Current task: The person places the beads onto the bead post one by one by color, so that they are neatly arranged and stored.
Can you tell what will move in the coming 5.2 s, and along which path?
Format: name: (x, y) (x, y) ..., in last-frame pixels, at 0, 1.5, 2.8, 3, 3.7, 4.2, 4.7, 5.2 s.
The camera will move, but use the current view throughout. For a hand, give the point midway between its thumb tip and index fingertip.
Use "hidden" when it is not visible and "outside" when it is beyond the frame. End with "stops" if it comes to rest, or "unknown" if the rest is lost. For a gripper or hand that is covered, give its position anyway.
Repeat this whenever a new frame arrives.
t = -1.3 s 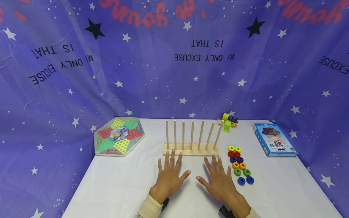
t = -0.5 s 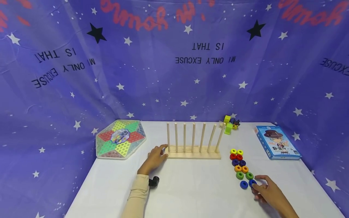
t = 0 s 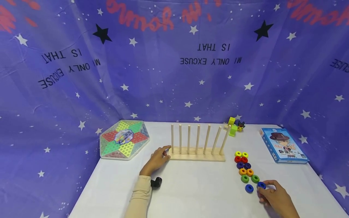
blue bead: (261, 185) (175, 122) (172, 151) stops
blue bead: (249, 188) (249, 188) (249, 188) (249, 188) (248, 189) (228, 151) (182, 122) (174, 123)
right hand: (261, 185) (171, 126) (259, 153) (264, 176) (245, 189) (224, 153) (177, 123) (168, 124)

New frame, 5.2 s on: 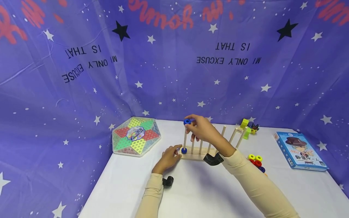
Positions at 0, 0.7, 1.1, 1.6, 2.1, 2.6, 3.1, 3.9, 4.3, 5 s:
blue bead: (188, 122) (184, 148) stops
green bead: (270, 183) (270, 183) (270, 183) (270, 183) (276, 165) (236, 127) (200, 122) (192, 151) stops
right hand: (183, 123) (236, 115) (278, 161) (271, 184) (274, 165) (233, 127) (197, 123) (219, 119) (269, 150) (260, 183)

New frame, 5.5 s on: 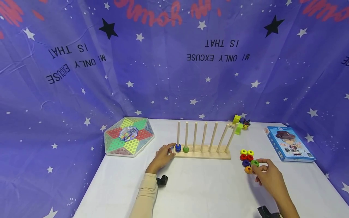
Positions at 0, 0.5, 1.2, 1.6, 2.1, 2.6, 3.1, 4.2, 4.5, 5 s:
green bead: (255, 163) (222, 123) (187, 119) (186, 144) stops
orange bead: (256, 170) (256, 170) (256, 170) (256, 170) (256, 170) (256, 170) (256, 170) (219, 119) (198, 120) (194, 150)
right hand: (255, 164) (221, 124) (186, 121) (186, 121) (233, 122) (261, 159) (256, 170) (217, 120) (197, 121) (196, 121)

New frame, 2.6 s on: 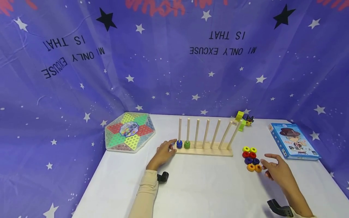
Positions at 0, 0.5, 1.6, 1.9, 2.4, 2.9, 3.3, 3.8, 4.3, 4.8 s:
orange bead: (258, 168) (258, 168) (222, 116) (201, 116) (195, 148) stops
orange bead: (251, 167) (251, 167) (251, 167) (251, 167) (251, 167) (251, 167) (251, 167) (251, 168) (251, 167) (244, 129)
right hand: (264, 157) (259, 169) (220, 118) (199, 118) (199, 119) (240, 125) (257, 157) (252, 167) (251, 167) (243, 130)

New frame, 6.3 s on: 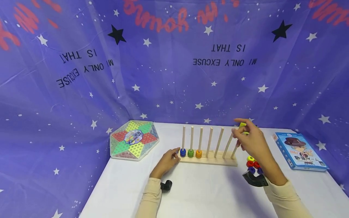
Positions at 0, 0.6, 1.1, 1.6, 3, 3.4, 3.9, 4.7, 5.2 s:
dark purple bead: (260, 171) (260, 171) (261, 171) (266, 163) (212, 126) (207, 155) stops
dark purple bead: (251, 170) (251, 170) (251, 170) (251, 170) (251, 170) (251, 170) (251, 170) (253, 169) (255, 143)
right hand: (233, 125) (267, 165) (261, 172) (265, 163) (211, 128) (227, 129) (259, 157) (253, 170) (255, 143)

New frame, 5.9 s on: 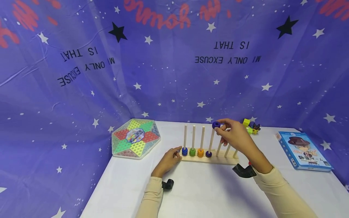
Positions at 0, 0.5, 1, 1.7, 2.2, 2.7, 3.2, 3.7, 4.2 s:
dark purple bead: (216, 125) (209, 152) stops
red bead: (260, 164) (260, 164) (260, 164) (260, 163) (259, 164) (264, 154) (248, 125) (226, 126) (218, 155)
right hand: (215, 126) (216, 124) (256, 135) (261, 165) (260, 164) (264, 155) (247, 127) (224, 128) (239, 124)

